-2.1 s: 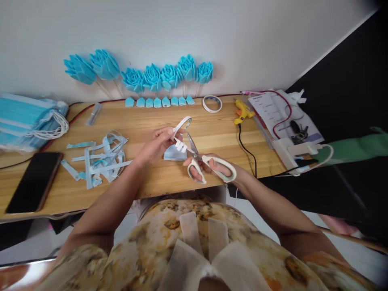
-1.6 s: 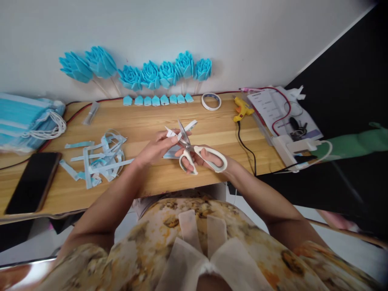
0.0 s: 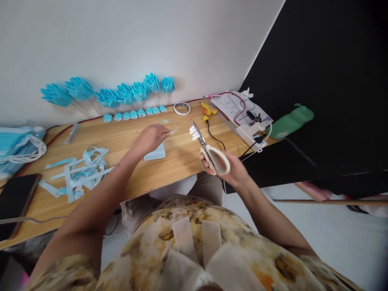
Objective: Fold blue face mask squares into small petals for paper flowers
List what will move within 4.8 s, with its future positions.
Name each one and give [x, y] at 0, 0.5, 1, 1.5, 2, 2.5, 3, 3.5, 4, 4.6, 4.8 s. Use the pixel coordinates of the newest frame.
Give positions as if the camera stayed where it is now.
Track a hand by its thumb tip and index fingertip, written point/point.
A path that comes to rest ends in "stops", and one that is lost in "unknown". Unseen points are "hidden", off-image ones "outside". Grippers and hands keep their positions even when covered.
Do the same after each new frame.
white-handled scissors: [207, 150] [204, 148] [179, 146] stops
thin roll of white tape: [168, 128] [176, 116] stops
blue and white face mask square: hidden [151, 141] [151, 141] [149, 142] [143, 132] [147, 134] [147, 135] [147, 135] [148, 136] [150, 127] [149, 128]
left hand: [171, 134]/[172, 136] [172, 104]/[173, 104] [141, 125]/[143, 123] [134, 126]/[138, 128] [135, 124]/[150, 131] [143, 134]/[147, 127] [147, 135]/[149, 127] [146, 133]/[150, 128] [150, 139]/[148, 127] [144, 132]/[141, 122] [147, 133]/[147, 140]
right hand: [219, 149]/[203, 151] [214, 146]/[203, 151] [189, 134]/[188, 136] [157, 140]/[157, 142] [152, 131]/[151, 134] [160, 129]/[150, 127] [152, 133]/[153, 135] [153, 133]/[155, 135] [151, 132]/[148, 122] stops

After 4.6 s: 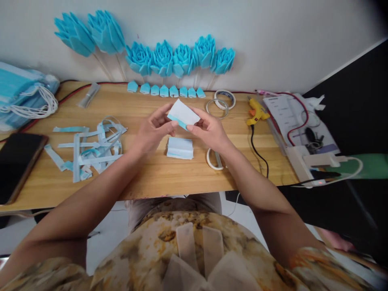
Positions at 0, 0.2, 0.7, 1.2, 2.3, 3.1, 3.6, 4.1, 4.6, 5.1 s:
blue and white face mask square: [183, 116] [182, 116] [181, 117] [183, 121] [181, 121] [179, 118] stops
left hand: [179, 122]/[176, 105] [181, 125]/[177, 133] [181, 124]/[178, 132] [183, 126]/[178, 136] [180, 125]/[177, 134] [178, 122]/[175, 131] [177, 118]/[176, 124] [179, 121]/[178, 128] stops
right hand: [185, 127]/[182, 108] [185, 128]/[182, 108] [184, 130]/[180, 111] [186, 126]/[180, 112] [186, 127]/[178, 116] [188, 126]/[184, 107] [188, 130]/[176, 120] [183, 129]/[180, 131] [190, 119]/[184, 109] [191, 129]/[181, 114]

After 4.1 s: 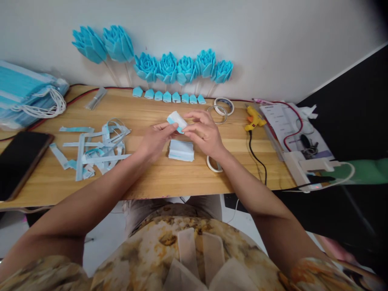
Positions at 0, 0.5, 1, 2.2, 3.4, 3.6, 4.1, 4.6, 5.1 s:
blue and white face mask square: [177, 122] [182, 124] [180, 122] [180, 121] [187, 126] [187, 124] [186, 132] stops
left hand: [181, 124]/[180, 131] [182, 126]/[180, 131] [181, 123]/[179, 129] [184, 126]/[183, 131] [182, 128]/[180, 133] [182, 126]/[182, 132] [187, 130]/[181, 141] [184, 130]/[179, 140] [186, 132]/[182, 141]
right hand: [185, 132]/[181, 134] [192, 122]/[186, 113] [192, 132]/[183, 117] [187, 127]/[189, 129] [184, 132]/[182, 120] [185, 132]/[183, 120] [188, 126]/[187, 121] [191, 130]/[184, 124] [187, 127]/[188, 128]

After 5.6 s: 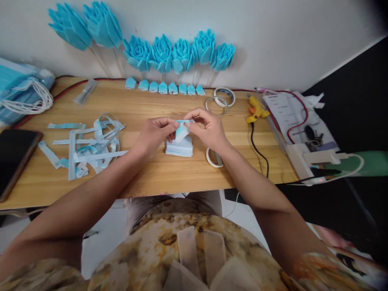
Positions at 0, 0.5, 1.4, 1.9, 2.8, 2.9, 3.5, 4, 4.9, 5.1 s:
blue and white face mask square: [182, 129] [182, 129] [185, 124] [187, 120] [185, 119] [186, 119] [184, 120] [180, 115] stops
left hand: [181, 123]/[176, 134] [183, 122]/[178, 132] [179, 121]/[178, 128] [180, 122]/[178, 129] [179, 115]/[177, 129] [182, 119]/[177, 130] [183, 125]/[178, 133] [180, 120]/[173, 128] stops
right hand: [186, 123]/[184, 122] [189, 125]/[182, 125] [181, 125]/[186, 128] [182, 122]/[188, 126] [184, 121]/[193, 128] [184, 121]/[193, 128] [185, 118]/[191, 128] [185, 127]/[182, 124] [181, 131]/[178, 121] [181, 129]/[181, 129]

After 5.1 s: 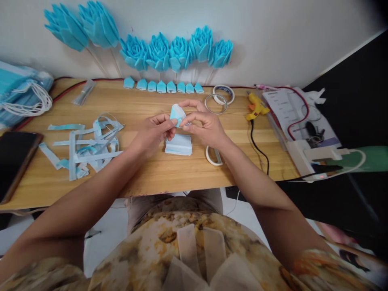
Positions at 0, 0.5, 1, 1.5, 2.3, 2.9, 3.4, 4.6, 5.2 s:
blue and white face mask square: [178, 115] [178, 115] [180, 116] [179, 119] [182, 127] [181, 127] [182, 124] [180, 125] [177, 120]
left hand: [181, 120]/[173, 128] [181, 122]/[175, 129] [182, 123]/[176, 130] [183, 126]/[174, 133] [187, 133]/[180, 140] [186, 128]/[179, 134] [188, 129]/[179, 137] [187, 124]/[178, 132] [181, 121]/[176, 129]
right hand: [180, 128]/[180, 128] [181, 124]/[184, 123] [181, 122]/[182, 121] [181, 121]/[181, 121] [180, 126]/[180, 124] [186, 121]/[174, 124] [180, 123]/[178, 116] [188, 121]/[174, 124] [189, 111]/[179, 118]

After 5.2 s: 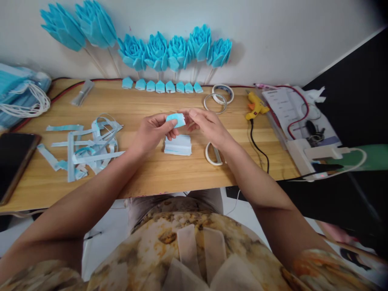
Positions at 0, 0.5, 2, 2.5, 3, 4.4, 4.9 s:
blue and white face mask square: [176, 120] [178, 121] [173, 118] [174, 119] [179, 126] [183, 135] [183, 135]
left hand: [180, 120]/[175, 129] [178, 119]/[176, 129] [173, 120]/[172, 129] [175, 121]/[172, 129] [183, 127]/[176, 134] [189, 136]/[180, 144] [189, 136]/[180, 142]
right hand: [188, 111]/[178, 118] [183, 120]/[185, 122] [217, 115]/[215, 119] [214, 128]/[212, 130] [218, 121]/[215, 123] [192, 130]/[185, 133] [190, 133]/[183, 136]

